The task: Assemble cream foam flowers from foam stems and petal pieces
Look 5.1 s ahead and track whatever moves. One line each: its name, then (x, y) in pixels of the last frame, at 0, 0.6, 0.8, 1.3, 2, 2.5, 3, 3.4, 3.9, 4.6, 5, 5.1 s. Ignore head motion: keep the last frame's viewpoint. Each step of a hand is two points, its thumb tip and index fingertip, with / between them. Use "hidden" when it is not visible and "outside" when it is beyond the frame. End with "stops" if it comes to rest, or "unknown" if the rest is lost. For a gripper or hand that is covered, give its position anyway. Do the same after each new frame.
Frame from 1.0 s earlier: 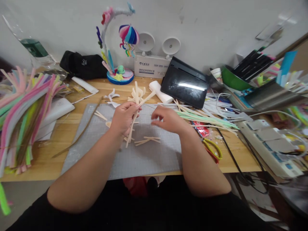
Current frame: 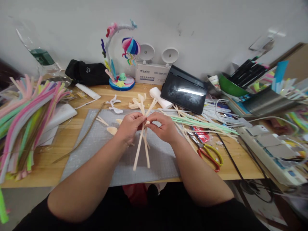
bunch of long cream stems: (144, 121) (144, 121) (144, 121) (141, 121) (145, 120) (147, 119) (147, 119) (146, 116) (146, 115) (158, 119) (155, 146) (155, 160)
left hand: (148, 117)/(145, 121) (148, 118)/(146, 122) (149, 118)/(147, 121) (145, 115)/(143, 118) (151, 119)/(145, 123) (152, 119)/(149, 122) (150, 119)/(148, 121) (146, 117)/(147, 119) (147, 117)/(145, 118) (139, 107)/(143, 108) (159, 145)/(156, 145) (154, 150)/(153, 146)
right hand: (147, 124)/(148, 126) (150, 124)/(147, 125) (150, 124)/(146, 126) (146, 122)/(143, 123) (153, 117)/(152, 120) (156, 115)/(155, 117) (153, 116)/(151, 117) (147, 116)/(147, 118) (149, 118)/(148, 119) (162, 120)/(159, 120) (160, 137)/(161, 138) (162, 153)/(164, 153)

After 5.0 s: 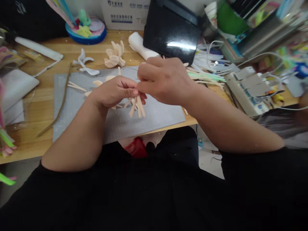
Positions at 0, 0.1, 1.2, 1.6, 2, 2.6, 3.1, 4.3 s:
bunch of long cream stems: (137, 98) (139, 110) (137, 170) (126, 209) (136, 192) (149, 181) (129, 171) (134, 162)
left hand: (141, 96)/(139, 98) (138, 102)/(135, 98) (131, 183)/(133, 179) (130, 203)/(127, 200) (138, 195)/(133, 198) (136, 181)/(138, 180) (133, 169)/(133, 169) (134, 170)/(134, 171)
right hand: (139, 83)/(143, 88) (141, 96)/(146, 101) (140, 166)/(142, 163) (149, 202)/(138, 207) (141, 194)/(144, 179) (146, 175)/(146, 179) (142, 184)/(131, 183) (136, 168)/(140, 163)

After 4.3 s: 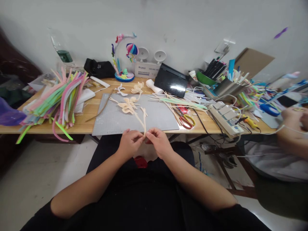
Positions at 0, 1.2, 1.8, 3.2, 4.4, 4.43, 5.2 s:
bunch of long cream stems: (145, 133) (146, 142) (147, 138) (139, 135) (143, 131) (143, 131) (142, 136)
left hand: (144, 138)/(143, 142) (148, 139)/(144, 142) (148, 138)/(147, 138) (140, 127)/(139, 130) (144, 134)/(144, 136) (144, 134)/(144, 136) (150, 142)/(150, 142)
right hand: (146, 134)/(147, 135) (148, 137)/(150, 138) (150, 136)/(148, 136) (143, 143)/(139, 144) (144, 137)/(142, 131) (144, 138)/(142, 131) (147, 138)/(147, 140)

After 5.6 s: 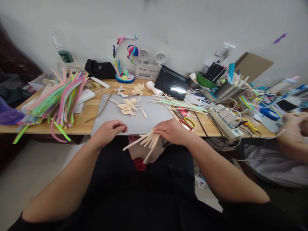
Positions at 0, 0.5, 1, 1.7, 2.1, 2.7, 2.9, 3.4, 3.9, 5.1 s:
bunch of long cream stems: (150, 137) (148, 118) (144, 83) (139, 86) (138, 87) (140, 93) (141, 91) (141, 87) (141, 89) (141, 90)
left hand: (128, 128)/(129, 130) (148, 116)/(146, 120) (147, 79)/(146, 86) (139, 85)/(139, 88) (139, 86)/(138, 88) (143, 90)/(143, 97) (143, 90)/(142, 95) (143, 87)/(144, 91) (142, 90)/(143, 94) (142, 89)/(141, 92)
right hand: (154, 132)/(153, 135) (150, 111)/(149, 113) (146, 79)/(145, 80) (141, 87)/(139, 88) (140, 89)/(138, 90) (142, 90)/(141, 93) (143, 89)/(141, 87) (143, 86)/(143, 90) stops

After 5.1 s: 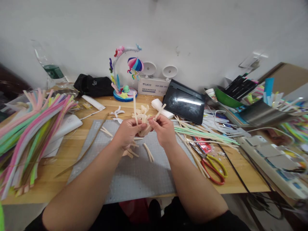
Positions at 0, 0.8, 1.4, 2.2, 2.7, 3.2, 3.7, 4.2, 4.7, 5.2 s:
bunch of long cream stems: (145, 125) (147, 132) (149, 121) (149, 119) (148, 121) (147, 124) (147, 124) (143, 125) stops
left hand: (148, 125)/(146, 127) (152, 135)/(153, 144) (147, 123)/(144, 127) (145, 122)/(142, 124) (146, 127)/(145, 126) (150, 129)/(147, 132) (149, 126)/(146, 133) (146, 126)/(141, 132) (145, 129)/(145, 135) (142, 129)/(141, 133)
right hand: (149, 120)/(149, 121) (144, 129)/(144, 130) (154, 117)/(155, 117) (156, 116)/(156, 117) (152, 118)/(152, 119) (146, 125)/(148, 124) (147, 124)/(149, 124) (149, 130)/(142, 121) (147, 129)/(144, 131) (155, 125)/(153, 126)

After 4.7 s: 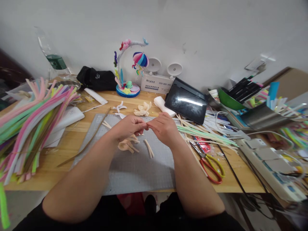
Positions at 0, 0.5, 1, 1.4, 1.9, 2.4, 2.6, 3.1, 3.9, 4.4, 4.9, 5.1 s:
bunch of long cream stems: (147, 124) (146, 123) (152, 128) (145, 118) (151, 128) (154, 127) (150, 124) (156, 131) (155, 129) (163, 139) (157, 130) (157, 129)
left hand: (148, 125)/(148, 131) (145, 124)/(143, 129) (150, 131)/(148, 136) (144, 119)/(143, 125) (150, 125)/(148, 131) (153, 128)/(151, 136) (149, 123)/(149, 127) (155, 132)/(153, 139) (151, 131)/(150, 136) (163, 141)/(158, 146) (155, 131)/(156, 135) (156, 130)/(154, 133)
right hand: (149, 125)/(147, 127) (158, 121)/(155, 122) (158, 115)/(158, 117) (149, 133)/(148, 134) (153, 131)/(152, 135) (153, 127)/(154, 130) (152, 128)/(151, 131) (157, 130)/(159, 132) (159, 131)/(158, 133) (165, 139)/(166, 136) (158, 130)/(158, 132) (163, 131)/(165, 129)

